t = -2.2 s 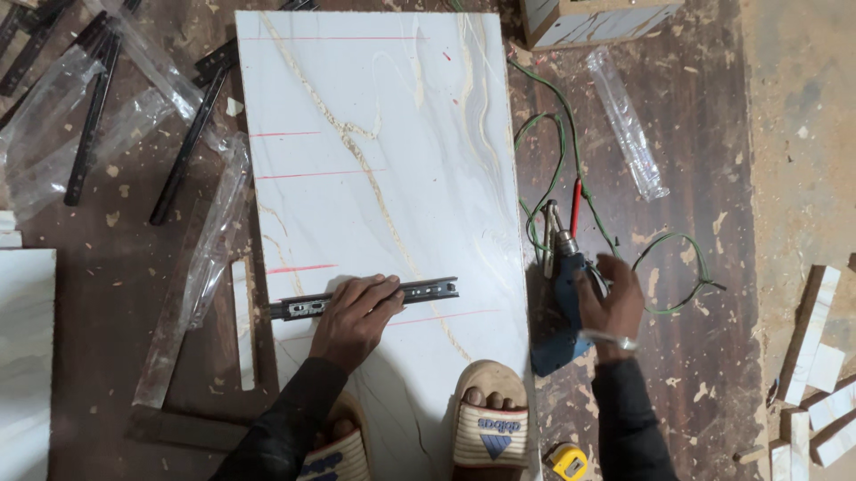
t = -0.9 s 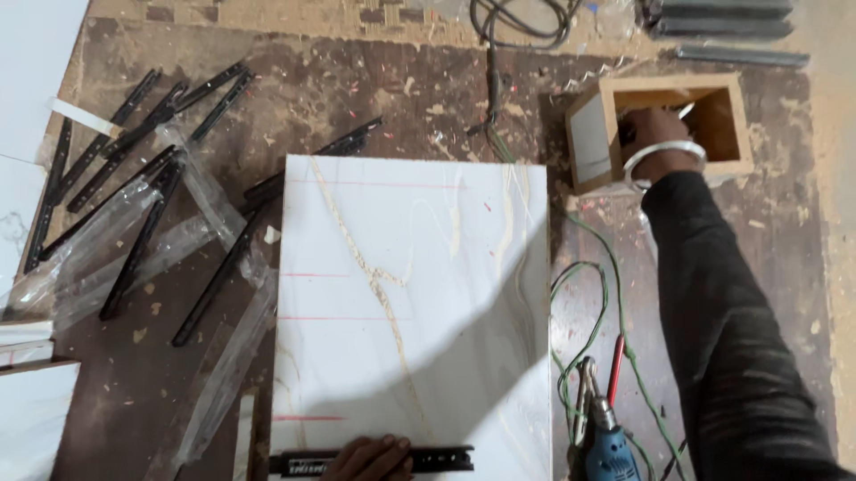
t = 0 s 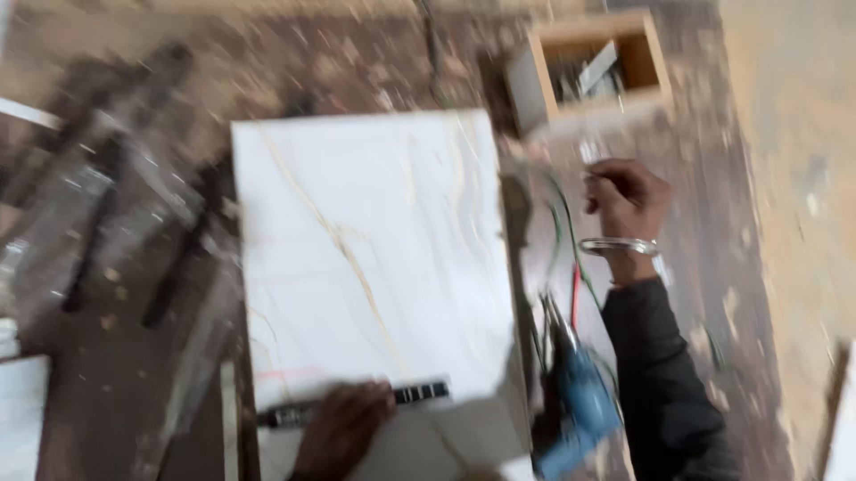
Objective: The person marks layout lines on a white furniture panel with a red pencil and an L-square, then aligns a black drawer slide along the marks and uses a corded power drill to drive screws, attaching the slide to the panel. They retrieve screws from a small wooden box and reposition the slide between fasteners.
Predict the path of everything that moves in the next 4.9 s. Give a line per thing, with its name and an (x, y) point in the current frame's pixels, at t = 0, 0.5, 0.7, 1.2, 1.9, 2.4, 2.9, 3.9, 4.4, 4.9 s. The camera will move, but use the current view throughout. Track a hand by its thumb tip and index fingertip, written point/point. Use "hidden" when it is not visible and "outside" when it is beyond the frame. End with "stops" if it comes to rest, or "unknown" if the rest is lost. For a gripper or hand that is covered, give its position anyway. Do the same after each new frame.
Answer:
blue corded power drill: (580, 398) (580, 398) (580, 398) (580, 398) (580, 398) (585, 381) (586, 380) (594, 460) stops
right hand: (598, 177)/(595, 169) (558, 289)/(561, 284) (546, 286)/(546, 279) (540, 288)/(544, 282) (583, 357)/(605, 335) (575, 403)/(594, 410) (588, 402)/(582, 402) outside/(607, 468) outside/(602, 464) outside/(602, 457)

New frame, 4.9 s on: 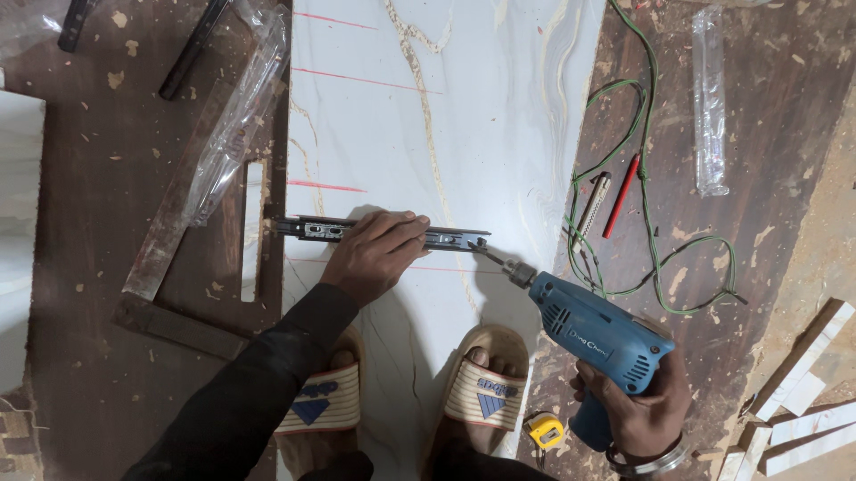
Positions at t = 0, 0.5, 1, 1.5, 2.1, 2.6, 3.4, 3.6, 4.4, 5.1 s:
blue corded power drill: (595, 337) (596, 330) (586, 319) (574, 313) (580, 308) stops
right hand: (593, 364)/(625, 327) (596, 370)/(638, 319) (593, 359)/(637, 293) (591, 357)/(622, 281) (599, 351)/(629, 275) stops

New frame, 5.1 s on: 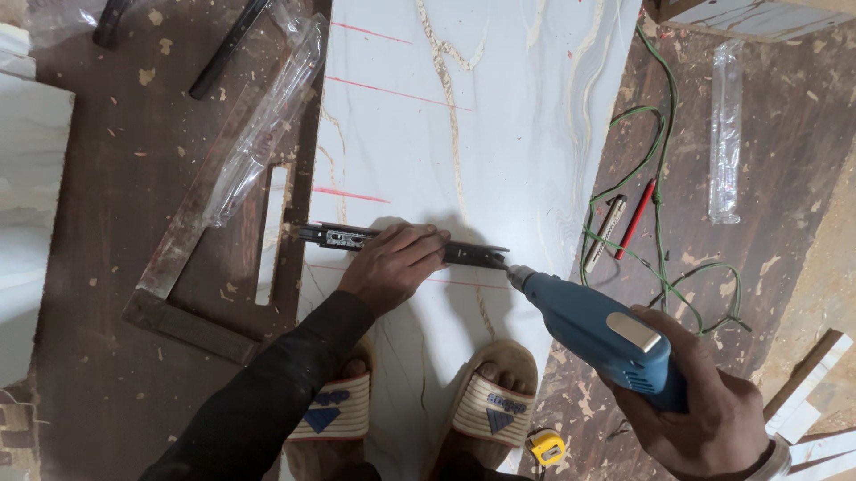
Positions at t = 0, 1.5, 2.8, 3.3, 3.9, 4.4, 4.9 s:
blue corded power drill: (598, 331) (652, 320) (624, 312) stops
right hand: (618, 380)/(650, 306) (642, 348)/(663, 325) (619, 201)/(624, 201) (628, 226)/(636, 214) (627, 227)/(650, 200) (624, 230)/(637, 209) (622, 226)/(632, 215)

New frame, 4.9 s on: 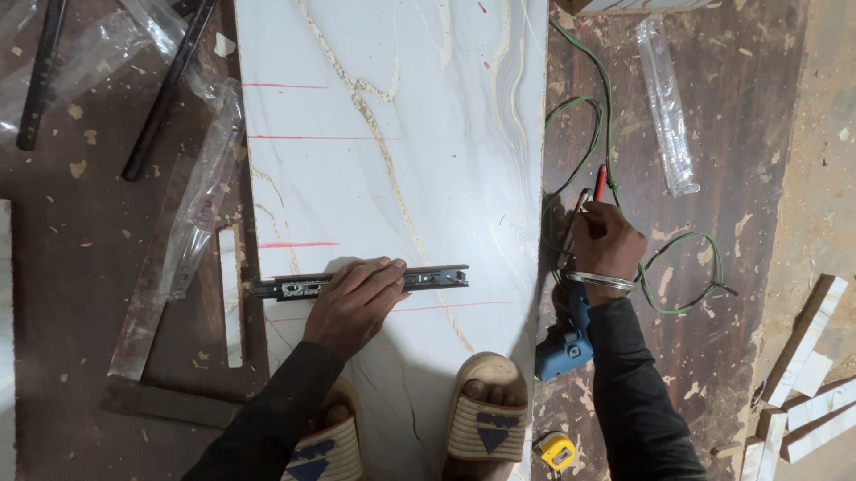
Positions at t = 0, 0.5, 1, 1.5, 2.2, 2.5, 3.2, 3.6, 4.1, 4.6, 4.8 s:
blue corded power drill: (574, 314) (574, 314) (601, 304) (607, 305) (621, 401) (576, 401) (541, 385) (532, 381) (497, 396) (490, 398) (488, 396)
right hand: (581, 215)/(589, 202) (609, 316)/(669, 319) (613, 319)/(595, 324) (634, 316)/(593, 310) (633, 401)/(660, 359) (620, 395)/(643, 339) (609, 390)/(628, 332) (607, 388)/(625, 329) (586, 380)/(622, 309) stops

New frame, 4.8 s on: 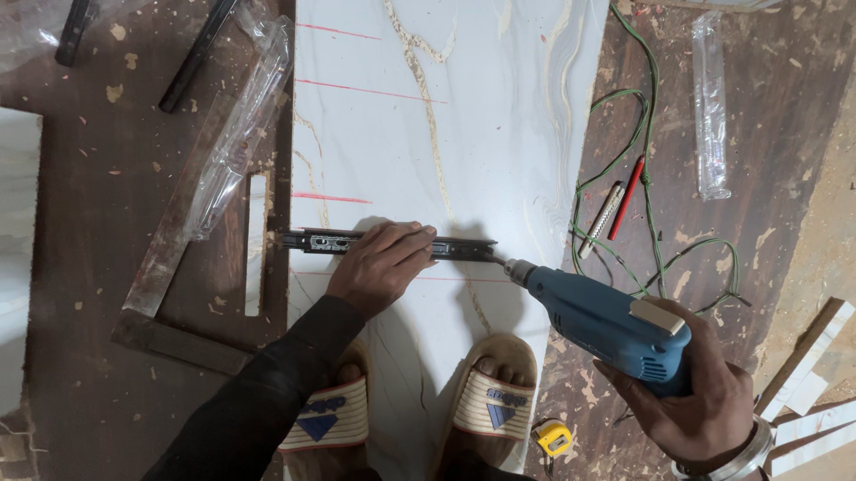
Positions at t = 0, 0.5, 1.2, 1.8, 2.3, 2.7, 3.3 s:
blue corded power drill: (607, 326) (610, 324) (566, 326) (541, 322) (535, 324) (543, 311) (655, 336)
black drawer slide: (391, 244) (390, 245) (389, 246) (389, 246) (390, 245) (391, 242) (422, 233)
left hand: (427, 261)/(426, 250) (426, 260)/(426, 249) (418, 263)/(423, 257) (418, 267)/(426, 257) (420, 265)/(425, 256) (423, 270)/(422, 250) (605, 59)/(612, 37)
right hand: (611, 365)/(656, 295) (613, 361)/(661, 290) (592, 372)/(587, 284) (585, 373)/(559, 286) (583, 374)/(546, 291) (590, 361)/(563, 285) (647, 333)/(683, 293)

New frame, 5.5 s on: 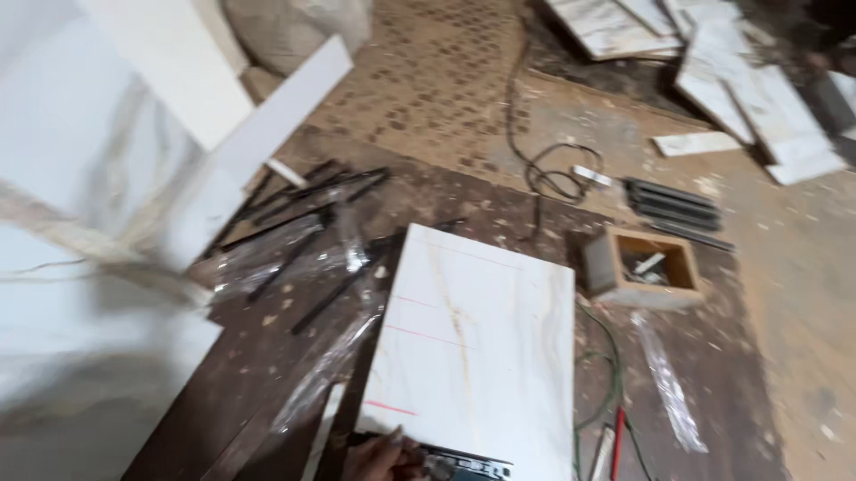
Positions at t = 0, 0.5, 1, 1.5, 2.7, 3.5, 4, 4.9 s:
black drawer slide: (435, 457) (432, 459) (418, 445) (412, 439) (414, 428) (415, 434) (416, 436) (419, 443)
left hand: (400, 397)/(419, 413) (384, 422)/(408, 441) (361, 442)/(331, 423) (355, 445)/(342, 446) (427, 450)/(367, 385) (373, 449)/(351, 428) (368, 448)/(350, 436) outside/(397, 460)

